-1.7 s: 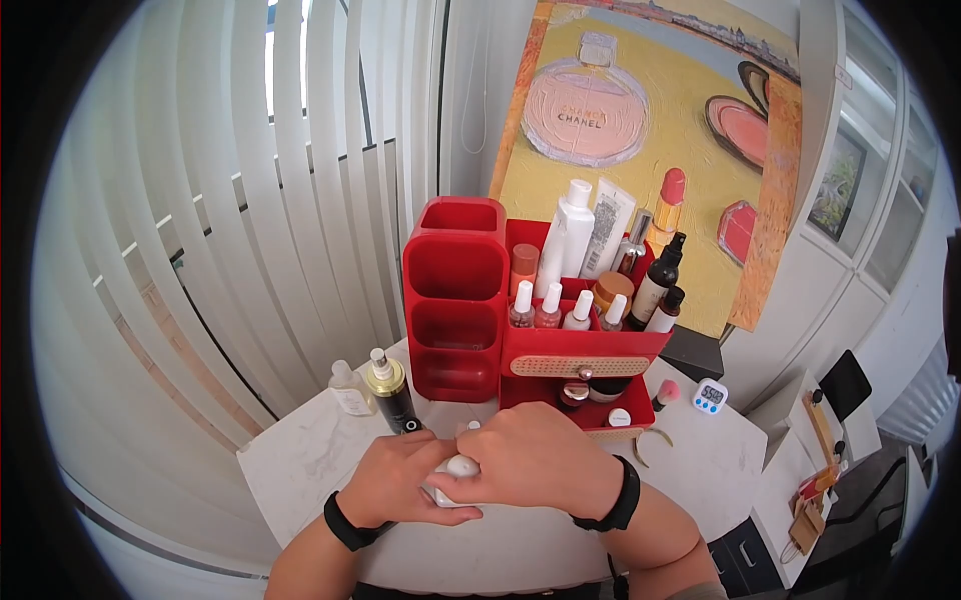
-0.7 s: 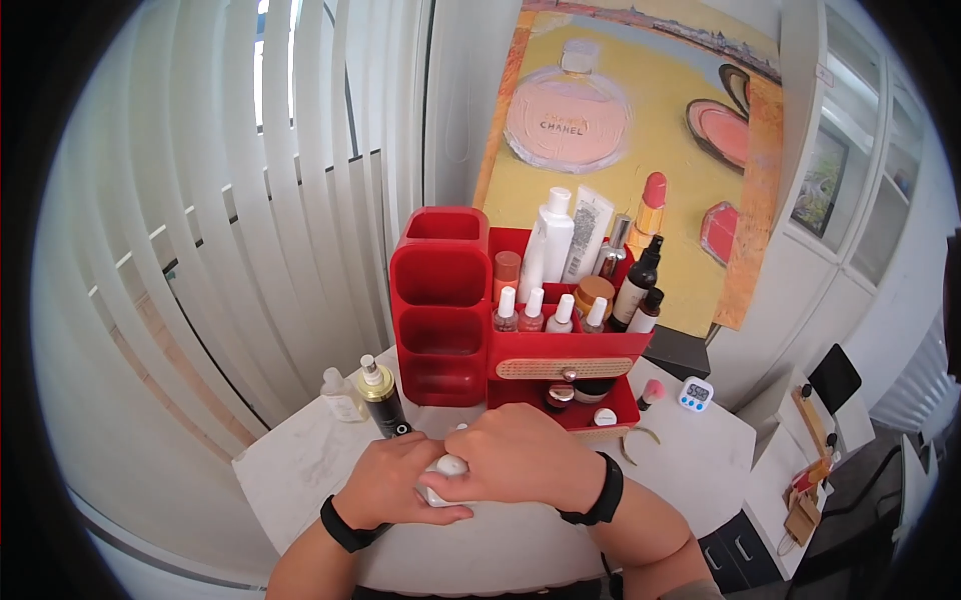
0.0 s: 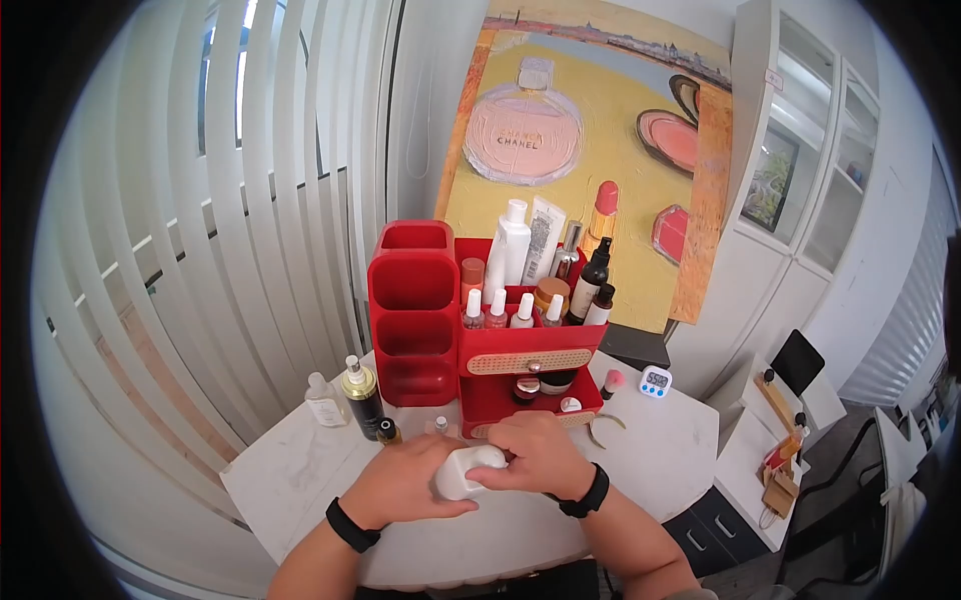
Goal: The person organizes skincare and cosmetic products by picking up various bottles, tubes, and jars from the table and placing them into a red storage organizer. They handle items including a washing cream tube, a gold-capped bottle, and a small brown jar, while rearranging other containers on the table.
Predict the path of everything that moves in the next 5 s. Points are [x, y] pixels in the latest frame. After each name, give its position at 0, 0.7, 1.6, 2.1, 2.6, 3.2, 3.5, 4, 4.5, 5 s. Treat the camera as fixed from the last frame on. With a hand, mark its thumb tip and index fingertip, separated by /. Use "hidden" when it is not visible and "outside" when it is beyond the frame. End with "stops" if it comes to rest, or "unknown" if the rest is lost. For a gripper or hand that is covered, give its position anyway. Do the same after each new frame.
white screw cap: [488, 459] [503, 463] [505, 462] [506, 467] [505, 465] [505, 470] [506, 469] [501, 465] stops
right hand: [470, 473]/[501, 454] [482, 482]/[520, 460] [482, 477]/[521, 456] [482, 479]/[522, 460] [479, 478]/[520, 461] [480, 482]/[518, 467] [482, 487]/[515, 466] [483, 481]/[509, 455] [486, 479]/[483, 446] [484, 481]/[491, 446]

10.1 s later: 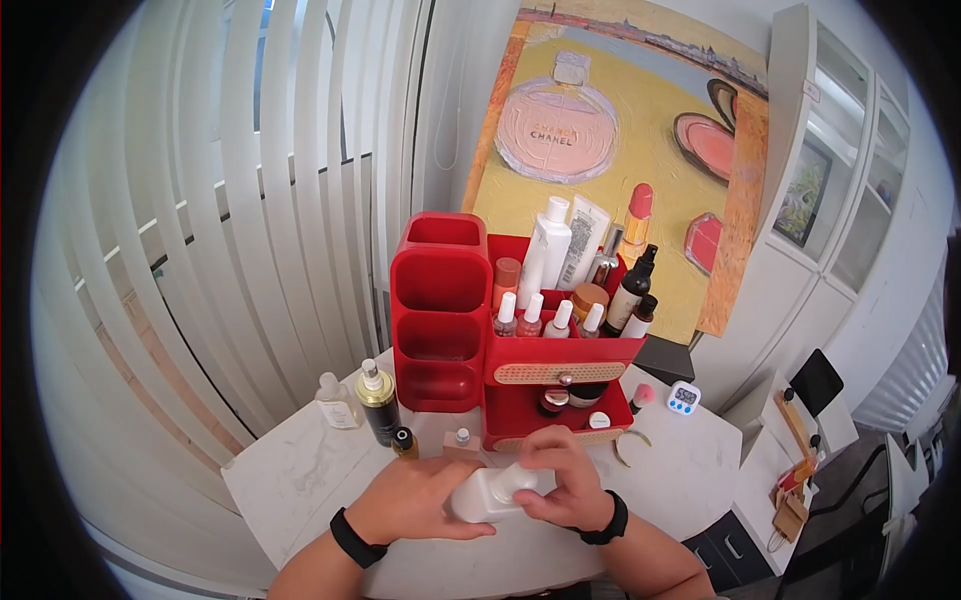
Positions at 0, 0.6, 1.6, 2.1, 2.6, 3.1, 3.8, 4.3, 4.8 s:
white square plastic bottle: [479, 496] [478, 497] [482, 493] [477, 514] [482, 521] [481, 505] stops
white screw cap: [520, 478] [519, 479] [541, 462] [555, 458] [551, 477] [530, 488] [518, 490] stops
right hand: [514, 495]/[518, 462] [508, 502]/[513, 468] [536, 481]/[545, 442] [550, 480]/[570, 443] [538, 504]/[565, 468] [527, 512]/[533, 484] [514, 510]/[520, 472] stops

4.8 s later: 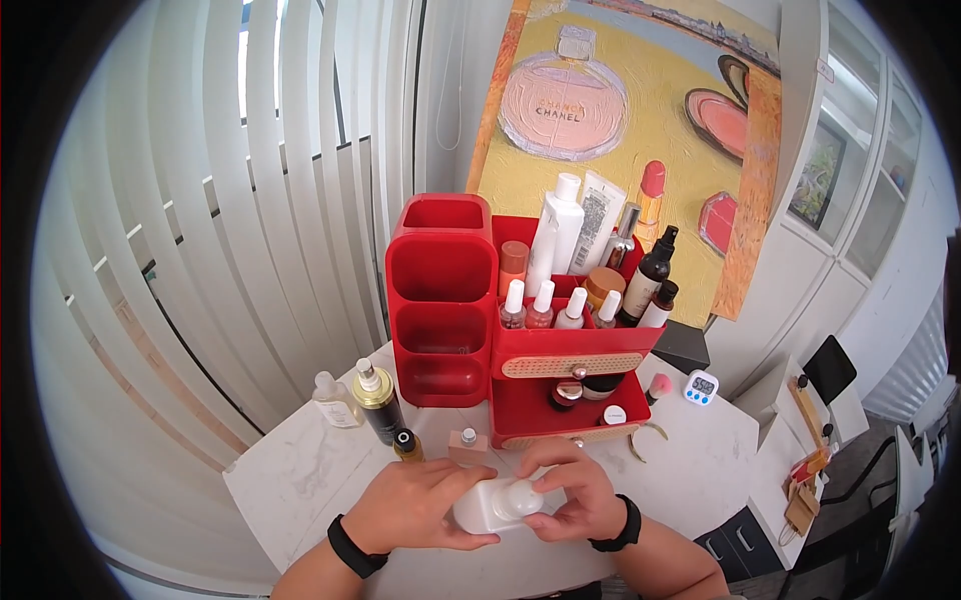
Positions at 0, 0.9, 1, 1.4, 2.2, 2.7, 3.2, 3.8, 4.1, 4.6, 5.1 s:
right hand: [519, 519]/[533, 485] [523, 512]/[518, 479] [526, 509]/[517, 478] [518, 506]/[508, 476] [517, 509]/[508, 478] [512, 514]/[509, 470] [515, 512]/[509, 472] [509, 518]/[516, 465] [506, 520]/[517, 467] [519, 516]/[513, 479] [518, 512]/[512, 477]

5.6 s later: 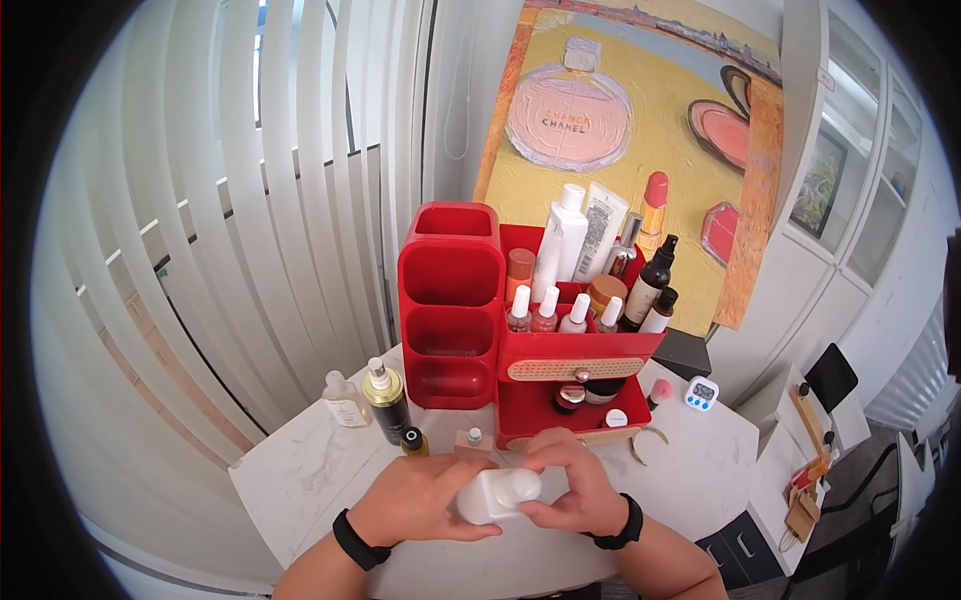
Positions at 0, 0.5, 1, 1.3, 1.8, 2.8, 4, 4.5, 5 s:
white square plastic bottle: [486, 497] [486, 497] [487, 496] [487, 497] [487, 501] [496, 516] [498, 508] stops
white screw cap: [524, 484] [524, 485] [523, 484] [525, 485] [528, 493] [542, 515] [543, 507] stops
right hand: [520, 508]/[521, 462] [519, 507]/[524, 462] [521, 509]/[533, 465] [522, 504]/[528, 461] [514, 512]/[516, 471] [514, 527]/[548, 498] [516, 518]/[550, 493] stops

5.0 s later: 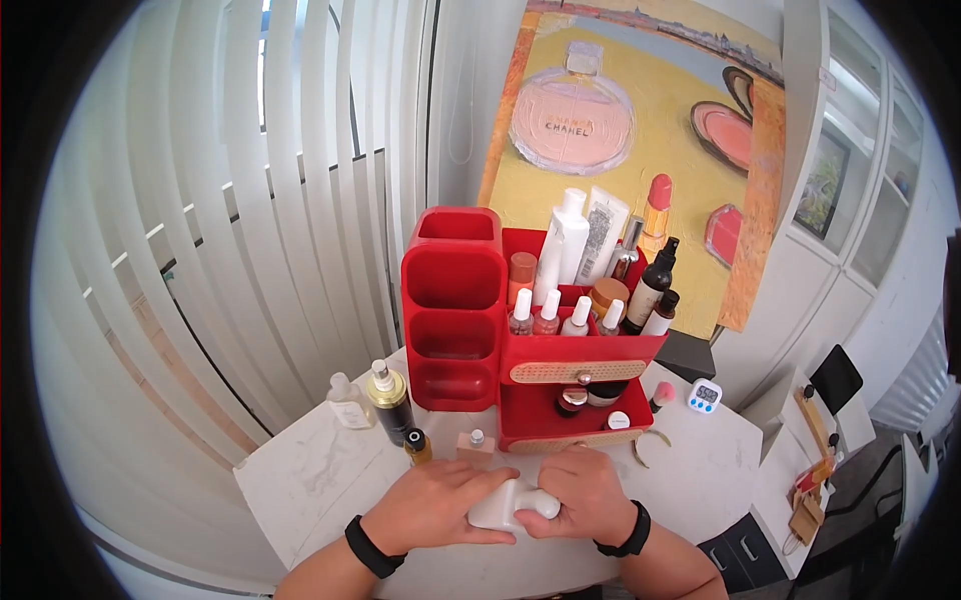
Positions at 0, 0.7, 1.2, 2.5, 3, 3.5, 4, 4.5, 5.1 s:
white square plastic bottle: [497, 505] [501, 499] [544, 496] [716, 416] [694, 438] stops
white screw cap: [544, 504] [521, 490] [550, 480] [744, 384] stops
left hand: [512, 539]/[508, 477] [498, 529]/[494, 466] [461, 481]/[460, 458] [442, 466]/[446, 465] [407, 430]/[422, 424] [415, 439]/[413, 430] [424, 460]/[421, 430] [430, 458]/[432, 429] [444, 463]/[439, 436]
right hand: [513, 513]/[551, 493] [503, 527]/[508, 470] [536, 524]/[542, 464] [727, 412]/[743, 388] [687, 445]/[686, 438] [484, 454]/[482, 424] [485, 455]/[482, 436] [486, 455]/[483, 437] [495, 461]/[466, 443]

